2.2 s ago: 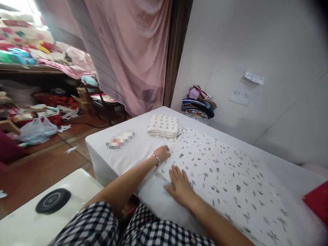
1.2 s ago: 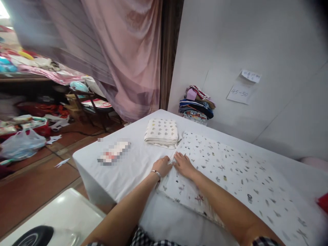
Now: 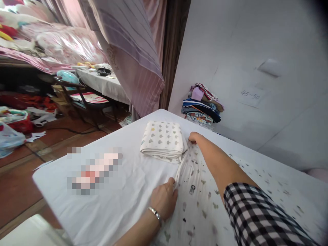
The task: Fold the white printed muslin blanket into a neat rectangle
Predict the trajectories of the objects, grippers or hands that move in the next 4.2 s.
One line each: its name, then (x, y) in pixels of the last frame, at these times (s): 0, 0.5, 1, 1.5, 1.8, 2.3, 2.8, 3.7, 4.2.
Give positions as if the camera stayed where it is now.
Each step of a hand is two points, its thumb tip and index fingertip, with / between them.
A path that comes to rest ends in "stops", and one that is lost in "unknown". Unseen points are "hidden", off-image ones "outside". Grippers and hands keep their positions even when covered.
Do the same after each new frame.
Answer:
white printed muslin blanket: (220, 198) (221, 200) (221, 198) (223, 198) (225, 196) (235, 192) (242, 201) (228, 200) (232, 205)
left hand: (174, 191)/(174, 186) (174, 191)/(174, 187) (175, 190)/(175, 186) (178, 183)/(174, 178) (175, 185)/(175, 180) (174, 185)/(174, 180) (174, 184)/(174, 178) (173, 179)/(170, 171) (173, 181)/(169, 173)
right hand: (190, 142)/(191, 142) (190, 141)/(192, 143) (190, 137)/(190, 137) (188, 135)/(188, 136) (188, 140)/(187, 140) (190, 149)/(188, 146) (189, 156)/(189, 150) (267, 220)/(264, 203) (290, 230)/(286, 215)

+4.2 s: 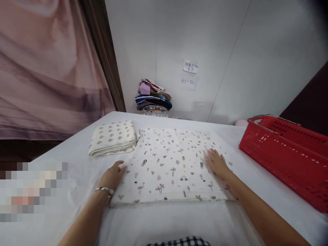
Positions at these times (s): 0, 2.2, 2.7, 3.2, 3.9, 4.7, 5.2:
white printed muslin blanket: (174, 161) (176, 159) (175, 157) (177, 162) (180, 159) (181, 160) (178, 164)
right hand: (205, 158)/(207, 151) (238, 174)/(240, 168) (246, 187)/(245, 188) (245, 188)/(250, 194) (233, 188)/(229, 175) (179, 190)/(173, 178) (118, 207)/(117, 202)

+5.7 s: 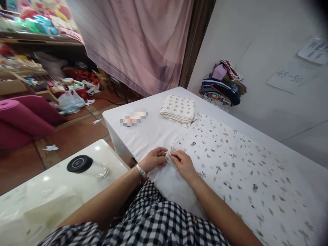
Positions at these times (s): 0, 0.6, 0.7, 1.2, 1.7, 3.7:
left hand: (170, 159)/(168, 152) (168, 159)/(168, 153) (168, 159)/(169, 153) (169, 158)/(169, 151) (167, 160)/(169, 149) (167, 153)/(170, 145)

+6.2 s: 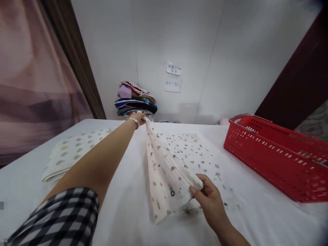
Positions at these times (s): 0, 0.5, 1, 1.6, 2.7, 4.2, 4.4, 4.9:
white printed muslin blanket: (172, 171) (195, 170) (201, 168) hidden (185, 173) (183, 176) (183, 175) (181, 172)
right hand: (192, 187)/(191, 179) (233, 190)/(232, 179) (236, 182)/(232, 178) unknown

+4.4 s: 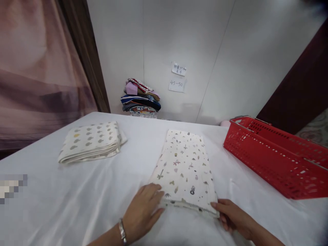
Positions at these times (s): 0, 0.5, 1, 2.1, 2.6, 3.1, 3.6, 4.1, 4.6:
white printed muslin blanket: (184, 166) (183, 162) (186, 162) (147, 185) (163, 180) (168, 164) stops
left hand: (161, 207)/(166, 195) (202, 201)/(208, 181) (198, 195)/(206, 184) unknown
right hand: (211, 201)/(218, 211) (215, 187)/(222, 200) (218, 177)/(208, 186) (234, 165)/(227, 157) (246, 148)/(246, 151) (201, 145)/(202, 146) (196, 143)/(198, 144) (189, 145)/(190, 139) (186, 152)/(186, 146)

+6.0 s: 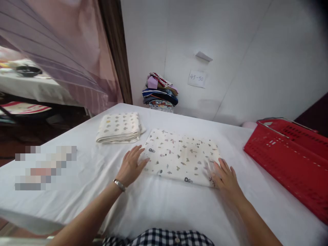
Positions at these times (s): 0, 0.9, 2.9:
white printed muslin blanket: (180, 156) (181, 156) (208, 155)
left hand: (147, 160)/(145, 150) (149, 148)/(144, 151) (222, 178)/(218, 163)
right hand: (214, 175)/(213, 164) (186, 154)/(185, 144) (229, 158)/(223, 157)

